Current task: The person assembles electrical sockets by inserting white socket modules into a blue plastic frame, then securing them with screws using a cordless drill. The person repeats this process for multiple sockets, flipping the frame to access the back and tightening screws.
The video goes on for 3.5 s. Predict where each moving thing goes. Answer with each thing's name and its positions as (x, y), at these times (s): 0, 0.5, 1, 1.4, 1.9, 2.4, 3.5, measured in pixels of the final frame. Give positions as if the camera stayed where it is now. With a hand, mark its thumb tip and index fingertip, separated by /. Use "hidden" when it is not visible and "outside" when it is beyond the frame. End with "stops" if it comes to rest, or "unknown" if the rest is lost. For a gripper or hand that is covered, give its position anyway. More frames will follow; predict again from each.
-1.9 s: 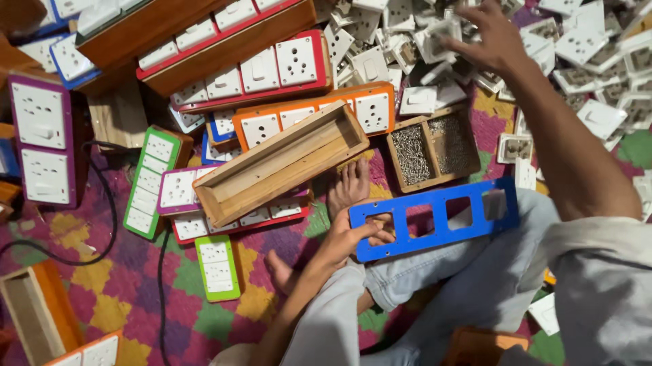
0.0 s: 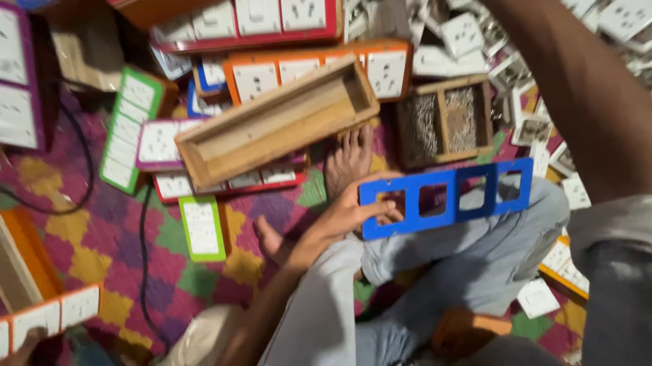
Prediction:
blue plastic frame with four cutouts: (449, 197) (452, 200) (451, 186) (460, 192) (450, 209) (450, 208) (454, 220)
white socket module: hidden hidden (464, 32) (415, 203) (385, 218) (390, 209) (391, 231)
left hand: (393, 207)/(404, 180) (394, 216)/(409, 186) (381, 178)/(399, 177) (389, 164)/(369, 127) (375, 182)/(369, 134) (396, 210)/(393, 156) (391, 188)/(388, 145)

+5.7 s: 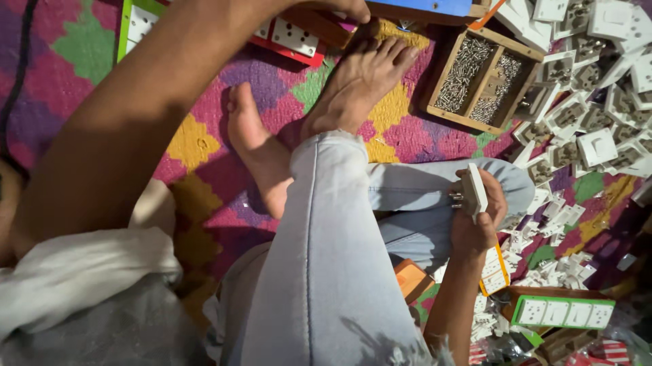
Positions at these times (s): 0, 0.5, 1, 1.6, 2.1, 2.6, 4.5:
blue plastic frame with four cutouts: hidden (437, 5) (447, 5) (446, 9) (451, 10) hidden (450, 3)
long wooden box with orange sides: hidden (430, 18) (440, 20) (438, 20) (444, 23) hidden (444, 22)

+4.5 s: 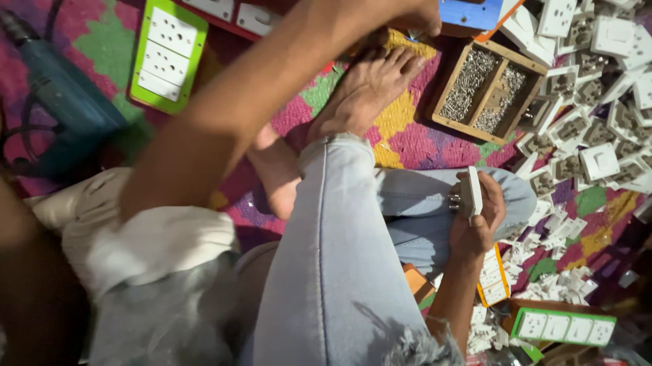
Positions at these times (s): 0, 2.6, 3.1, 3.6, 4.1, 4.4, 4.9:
blue plastic frame with four cutouts: (461, 12) outside outside outside outside (442, 20) (572, 46)
long wooden box with orange sides: (453, 30) outside outside outside outside (442, 17) (564, 41)
white socket module: (472, 195) (471, 193) (466, 159) (436, 140) (412, 143) (412, 143) hidden
left hand: (414, 25)/(419, 10) (403, 27)/outside unknown
right hand: (478, 219)/(481, 173) (476, 216)/(481, 171) (451, 163)/(486, 147) (423, 159)/(445, 127) (444, 71)/(431, 55) (436, 88)/(415, 65) (532, 109)/(562, 63)

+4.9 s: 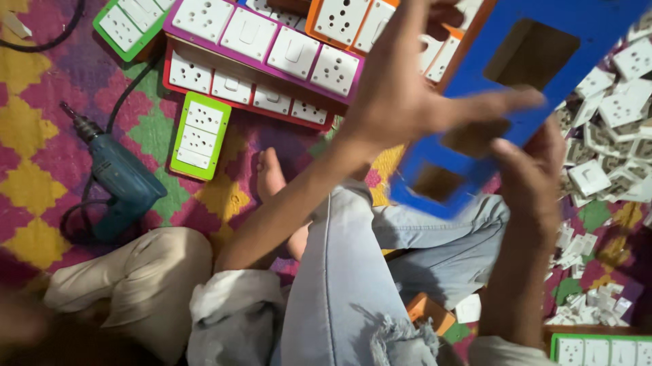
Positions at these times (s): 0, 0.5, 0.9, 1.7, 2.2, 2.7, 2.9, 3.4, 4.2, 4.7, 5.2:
blue plastic frame with four cutouts: (504, 97) (411, 119) (457, 125) (422, 119) (416, 117) (417, 119) (415, 119) (409, 122) (396, 114) (381, 117) (377, 124)
long wooden box with orange sides: (497, 94) (403, 119) (403, 115) (405, 118) (406, 117) (408, 119) (407, 119) (403, 120) (392, 114) (377, 118) (375, 123)
left hand: (499, 105)/(463, 2) (367, 95)/(403, 107) (348, 95)/(399, 98) (389, 120)/(400, 111) (385, 125)/(399, 120) (376, 126)/(408, 107) (373, 123)/(403, 114) (371, 123)/(404, 116) (334, 103)/(411, 75) (317, 109)/(382, 71) (301, 118)/(380, 72)
right hand: (494, 144)/(511, 105) (427, 160)/(454, 105) (462, 140)/(479, 115) (429, 148)/(424, 155) (421, 150)/(414, 158) (420, 153)/(415, 162) (420, 151)/(414, 160) (413, 155)/(407, 162) (469, 202)/(493, 183) (394, 239)/(469, 186) (396, 245)/(466, 199)

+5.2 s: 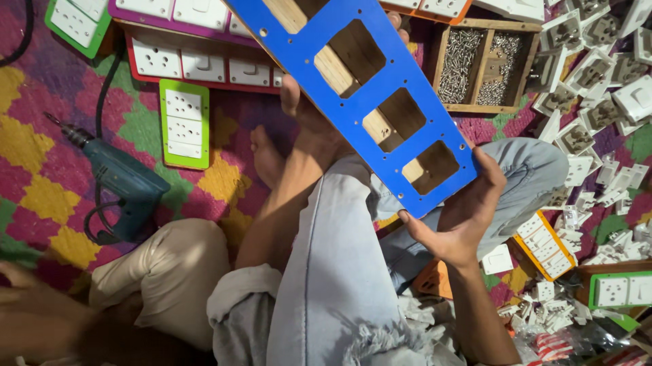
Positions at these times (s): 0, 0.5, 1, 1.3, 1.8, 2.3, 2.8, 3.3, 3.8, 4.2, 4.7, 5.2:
blue plastic frame with four cutouts: (365, 81) (366, 82) (369, 83) (370, 78) (378, 76) (379, 61) (533, 78) (423, 50) (382, 52) (418, 60) (523, 55) (505, 37)
long wooden box with orange sides: (363, 81) (364, 82) (365, 83) (365, 78) (374, 75) (372, 63) (377, 61) (379, 51) (370, 50) (406, 49) (524, 61) (505, 47)
left hand: (277, 90)/(362, 16) (282, 84)/(362, 15) (283, 79)/(367, 13) (213, 121)/(304, 39) (303, 83)/(359, 55) (331, 85)/(388, 38) (343, 74)/(375, 63) (381, 108)/(388, 96) (343, 90)/(383, 56) (391, 109)/(427, 28) (416, 79)/(399, 42) (417, 65)/(401, 37)
right hand: (403, 212)/(476, 154) (405, 216)/(479, 161) (407, 214)/(475, 157) (406, 212)/(472, 151) (410, 207)/(475, 151) (434, 175)/(481, 125) (563, 56)/(575, 48) (458, 105)/(442, 108) (429, 118)/(405, 102) (389, 149)/(476, 57) (537, 101)/(548, 13) (529, 75)/outside

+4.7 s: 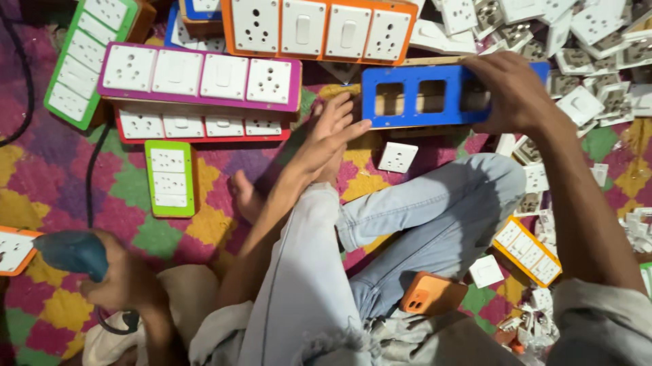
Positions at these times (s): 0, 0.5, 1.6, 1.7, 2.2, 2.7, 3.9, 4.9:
blue plastic frame with four cutouts: (453, 94) (438, 79) (416, 87) (420, 88) (402, 120) (395, 95) (400, 122) (397, 118)
long wooden box with orange sides: (451, 100) (437, 88) (417, 97) (421, 96) (425, 87) stops
white socket module: (397, 157) (397, 157) (397, 157) (397, 157) (397, 157) (387, 158) (348, 136) (343, 129)
left hand: (363, 123)/(349, 93) (364, 112)/(350, 88) (346, 128)/(335, 101) (354, 127)/(335, 86) (325, 123)/(324, 92) (309, 115)/(331, 106) (348, 143)/(350, 122) (347, 139)/(342, 106)
right hand: (474, 129)/(464, 60) (466, 107)/(446, 49) (434, 117)/(425, 53) (441, 121)/(430, 54) (419, 143)/(414, 82) (389, 163)/(405, 146) (363, 135)/(379, 128) (344, 152)/(352, 111)

